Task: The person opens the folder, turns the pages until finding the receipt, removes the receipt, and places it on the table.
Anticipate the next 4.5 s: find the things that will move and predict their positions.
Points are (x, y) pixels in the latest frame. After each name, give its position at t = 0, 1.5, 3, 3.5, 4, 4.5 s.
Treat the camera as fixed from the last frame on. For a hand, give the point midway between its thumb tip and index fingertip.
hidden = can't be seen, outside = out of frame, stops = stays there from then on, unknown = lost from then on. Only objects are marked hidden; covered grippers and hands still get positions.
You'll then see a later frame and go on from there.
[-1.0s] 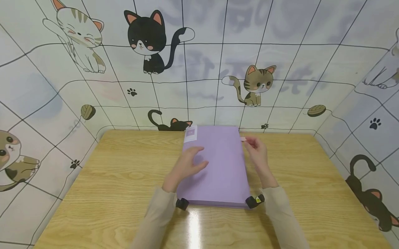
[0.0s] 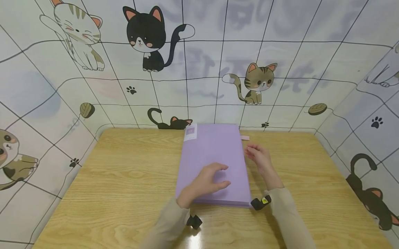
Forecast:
purple folder: (213, 163) (213, 160) (195, 159) (187, 160) (183, 161) (182, 163)
left hand: (231, 176) (238, 189) (193, 170) (169, 168) (139, 170) (121, 175)
right hand: (250, 147) (242, 151) (233, 155) (234, 154) (232, 157) (232, 158)

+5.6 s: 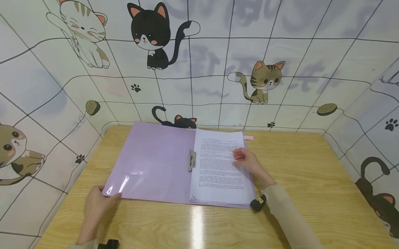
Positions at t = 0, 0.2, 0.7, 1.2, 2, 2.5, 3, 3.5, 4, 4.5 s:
left hand: (115, 192) (116, 195) (118, 196) (124, 191) (150, 179) (153, 179) stops
right hand: (236, 158) (236, 158) (236, 157) (236, 157) (236, 156) (236, 157) (243, 144) (245, 135) (245, 129) (243, 126)

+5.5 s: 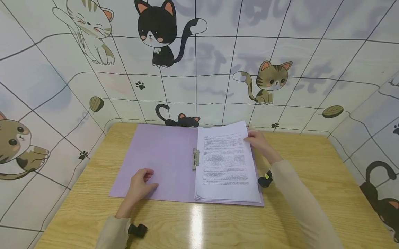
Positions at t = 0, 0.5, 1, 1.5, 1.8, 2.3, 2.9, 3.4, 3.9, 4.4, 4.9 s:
printed white page: (224, 162) (225, 161) (225, 159) (223, 156) (221, 155) (214, 154) (207, 154) (198, 154) (194, 156) (194, 158) (189, 157)
left hand: (157, 179) (157, 179) (157, 179) (157, 179) (156, 179) (158, 176) (171, 162) (192, 157) (196, 160) (189, 160) (175, 161)
right hand: (246, 138) (247, 143) (245, 144) (239, 139) (234, 136) (221, 132) (206, 133) (197, 136) (191, 136) (190, 134) (187, 132)

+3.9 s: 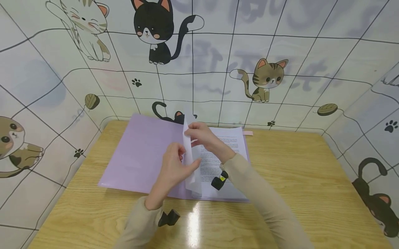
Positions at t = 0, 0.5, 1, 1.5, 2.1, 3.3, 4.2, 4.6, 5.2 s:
printed white page: (191, 154) (191, 155) (186, 155) (179, 153) (174, 156) stops
left hand: (193, 157) (186, 158) (172, 159) (158, 163) (151, 168) (150, 175) (154, 175) stops
right hand: (188, 133) (187, 132) (184, 130) (194, 132) (209, 135) (236, 128) (242, 124) stops

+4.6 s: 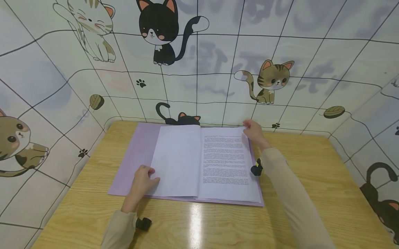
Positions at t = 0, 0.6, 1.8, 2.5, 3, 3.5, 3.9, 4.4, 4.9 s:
printed white page: (227, 163) (227, 161) (227, 159) (225, 155) (220, 152) (216, 152) (213, 152) (211, 151) (205, 152)
left hand: (158, 177) (158, 177) (158, 177) (158, 177) (159, 176) (161, 174) (164, 172) (177, 175) (189, 171)
right hand: (247, 126) (245, 126) (243, 139) (237, 137) (229, 133) (221, 132) (216, 131) (212, 131) (207, 132)

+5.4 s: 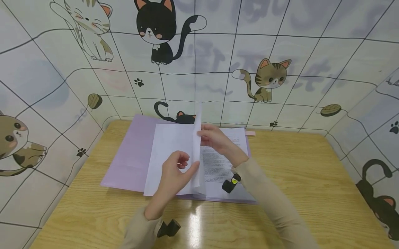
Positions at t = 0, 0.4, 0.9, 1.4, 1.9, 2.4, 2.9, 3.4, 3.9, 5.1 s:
printed white page: (198, 151) (196, 154) (196, 155) (187, 153) (181, 154) (177, 157) stops
left hand: (196, 162) (196, 162) (188, 162) (171, 163) (158, 165) (154, 169) (155, 172) (157, 175) (158, 175) (163, 175)
right hand: (198, 133) (196, 134) (193, 135) (198, 136) (205, 137) (214, 137) (220, 135) (223, 133) (228, 129) (237, 118)

